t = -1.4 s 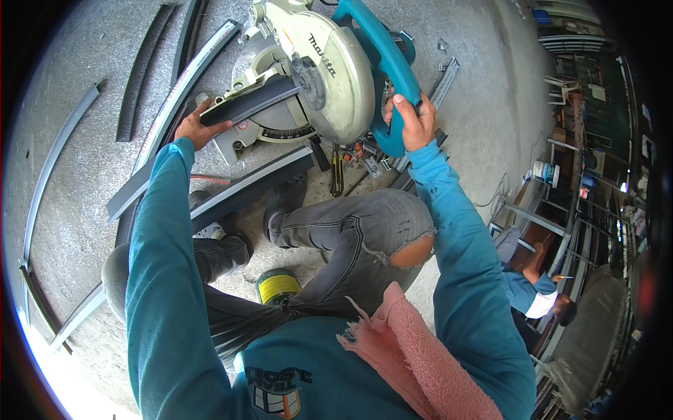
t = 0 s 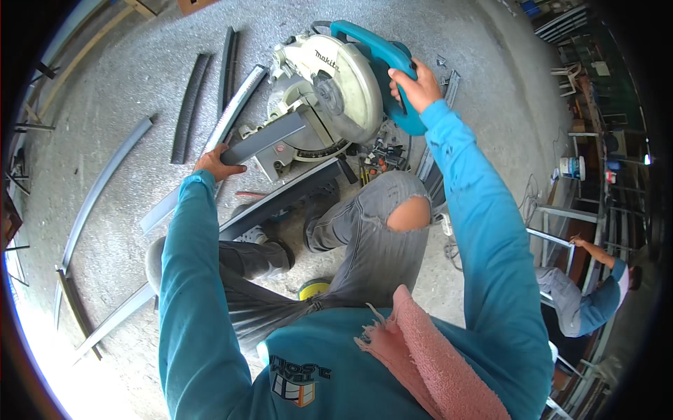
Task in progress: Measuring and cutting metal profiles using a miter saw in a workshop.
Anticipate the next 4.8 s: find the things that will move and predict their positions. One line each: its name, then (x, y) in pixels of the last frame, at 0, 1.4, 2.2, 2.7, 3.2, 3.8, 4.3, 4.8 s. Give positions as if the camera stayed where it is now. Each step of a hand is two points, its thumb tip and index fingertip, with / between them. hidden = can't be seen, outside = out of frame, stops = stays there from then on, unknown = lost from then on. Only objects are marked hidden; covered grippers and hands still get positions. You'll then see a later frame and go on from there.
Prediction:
short dark metal profile: (229, 156) (142, 187) (117, 191) (168, 181) (236, 167) (253, 144) (268, 144) (210, 112)
teal and orange tape measure: hidden (290, 222) (290, 222) (300, 228) (310, 233) (312, 179) (290, 188) (344, 233)
Makita miter saw: (336, 86) (343, 57) stops
left hand: (245, 170)/(227, 145) (104, 195)/(108, 178) (142, 178)/(124, 137) (228, 174)/(208, 144) (234, 189)/(229, 149) (264, 183)/(267, 138) (263, 194)/(267, 150) (238, 147)/(227, 121)
right hand: (394, 73)/(398, 70) (458, 323)/(429, 305) (300, 236)/(295, 224) (280, 241)/(265, 222) (304, 244)/(293, 214) (297, 201)/(303, 166) (280, 215)/(286, 180) (324, 183)/(309, 205)

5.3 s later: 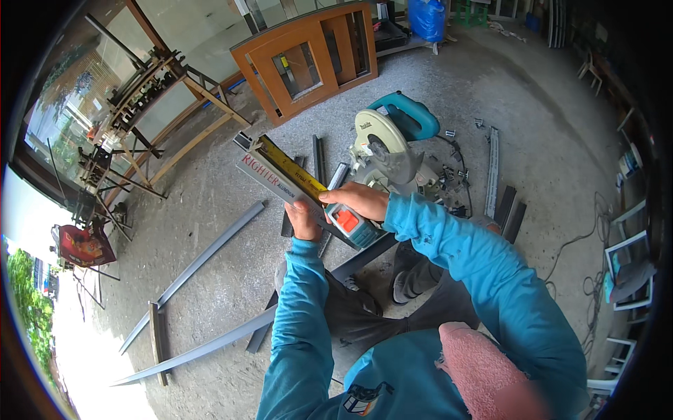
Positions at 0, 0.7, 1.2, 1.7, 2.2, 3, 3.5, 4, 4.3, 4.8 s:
short dark metal profile: (294, 192) (234, 241) (239, 272) (255, 264) (261, 256) (264, 264) (256, 258) stops
teal and orange tape measure: (351, 224) (478, 237) (480, 255) (474, 255) (473, 252) (469, 245) (465, 251) (475, 258) (467, 261) (469, 260)
left hand: (288, 206)/(304, 183) (137, 278)/(153, 255) (164, 286)/(190, 266) (156, 294)/(186, 263) (154, 286)/(184, 264) (155, 284)/(184, 265) (156, 280)/(186, 257) (172, 280)/(188, 253) (166, 279)/(180, 250) (166, 275)/(187, 256)
right hand: (324, 196)/(320, 207) (444, 231)/(460, 231) (448, 250)/(464, 249) (444, 251)/(462, 254) (439, 252)/(457, 254) (436, 248)/(448, 251) (430, 252)/(443, 258) (446, 255)/(451, 258) (436, 261)/(453, 263) (436, 262)/(455, 266)

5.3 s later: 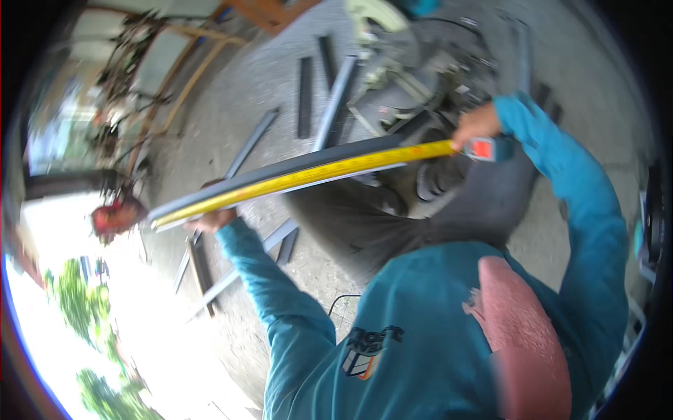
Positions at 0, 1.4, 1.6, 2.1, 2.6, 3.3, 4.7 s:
short dark metal profile: (263, 175) (266, 163) (282, 136) (324, 135) (334, 131) hidden (301, 115)
long gray metal profile: (280, 235) (280, 235) (280, 235) (280, 235) (280, 235) (277, 232) (276, 133)
teal and orange tape measure: (488, 149) hidden hidden hidden hidden hidden (412, 186)
left hand: (182, 218)/(199, 182) (269, 160)/(260, 163) (291, 127)/(279, 133) (351, 121)/(333, 121) unknown
right hand: (457, 149)/(458, 156) (370, 144)/(368, 156) (373, 148)/(368, 160) (358, 108)/(342, 118) (380, 99)/(363, 105) (423, 148)/(415, 131) (348, 88)/(340, 75)

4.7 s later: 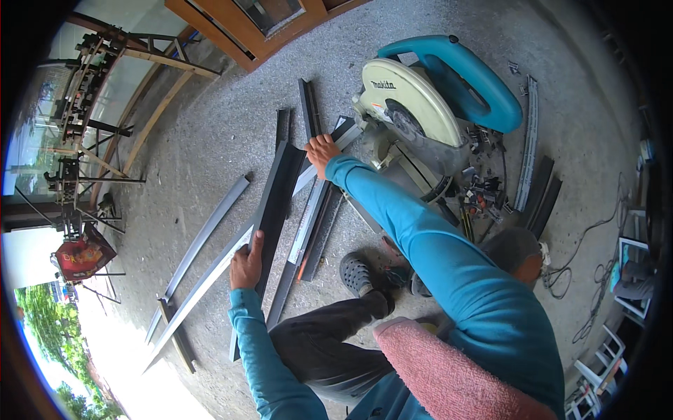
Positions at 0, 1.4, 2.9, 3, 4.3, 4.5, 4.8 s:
short dark metal profile: (269, 220) (348, 205) (348, 206) (349, 206) (353, 203) stops
long gray metal profile: (240, 239) (263, 216) stops
Makita miter saw: (419, 105) (417, 107) (427, 134) (428, 135) (429, 145) stops
left hand: (259, 235)/(252, 250) (364, 197)/(340, 185) (371, 202)/(335, 193) (371, 201)/(335, 192) (371, 196)/(346, 188) stops
right hand: (321, 167)/(311, 148) (445, 34)/(443, 53) (488, 87)/(467, 90) (489, 87)/(468, 91) (475, 134)/(477, 131) stops

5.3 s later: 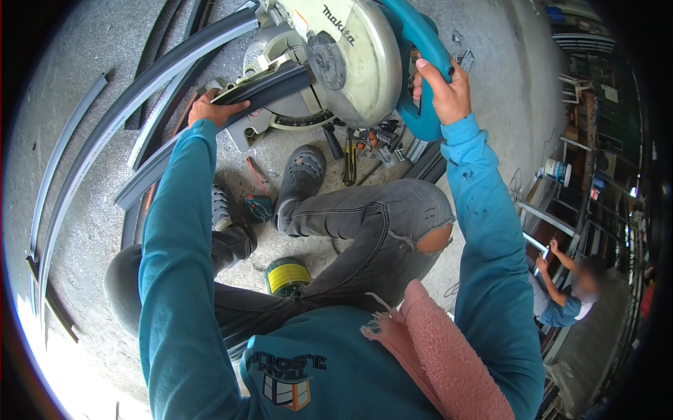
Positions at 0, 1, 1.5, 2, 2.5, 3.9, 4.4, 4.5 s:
Makita miter saw: (346, 57) (346, 60) (341, 65) (338, 68) (338, 71) (339, 65) (334, 70) (337, 71)
right hand: (419, 61)/(420, 64) (417, 66)/(418, 68) (410, 85)/(410, 84) (404, 94)/(405, 89) (401, 95)/(402, 95) (408, 88)/(407, 91) (393, 104)/(393, 102) (389, 108)/(389, 106)

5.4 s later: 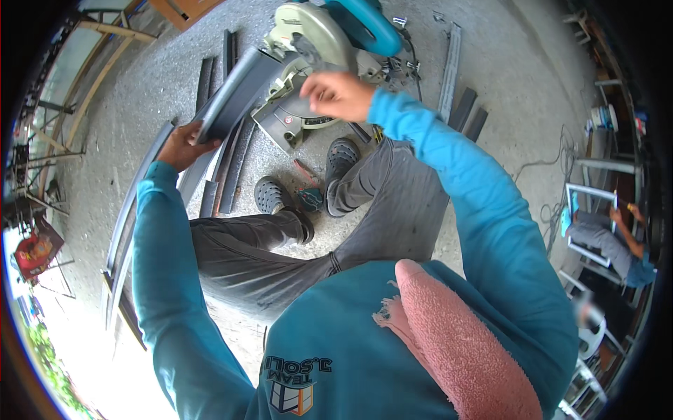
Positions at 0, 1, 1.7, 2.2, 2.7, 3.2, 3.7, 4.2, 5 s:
short dark metal profile: (224, 110) (325, 84) (231, 80) (218, 107) (296, 83) hidden hidden hidden hidden
long gray metal profile: (128, 215) (127, 198) outside outside outside outside hidden hidden hidden
left hand: (217, 145)/(208, 127) (182, 163)/(172, 160) (186, 117)/(189, 97) (207, 115)/(208, 71) (293, 108)/(298, 75) unknown
right hand: (313, 107)/(306, 99) (301, 102)/(300, 77) (234, 101)/(249, 70) (236, 141)/(241, 87) (283, 163)/(286, 119) (406, 203)/(401, 199) (485, 301)/(478, 299) (597, 187)/(591, 186) unknown

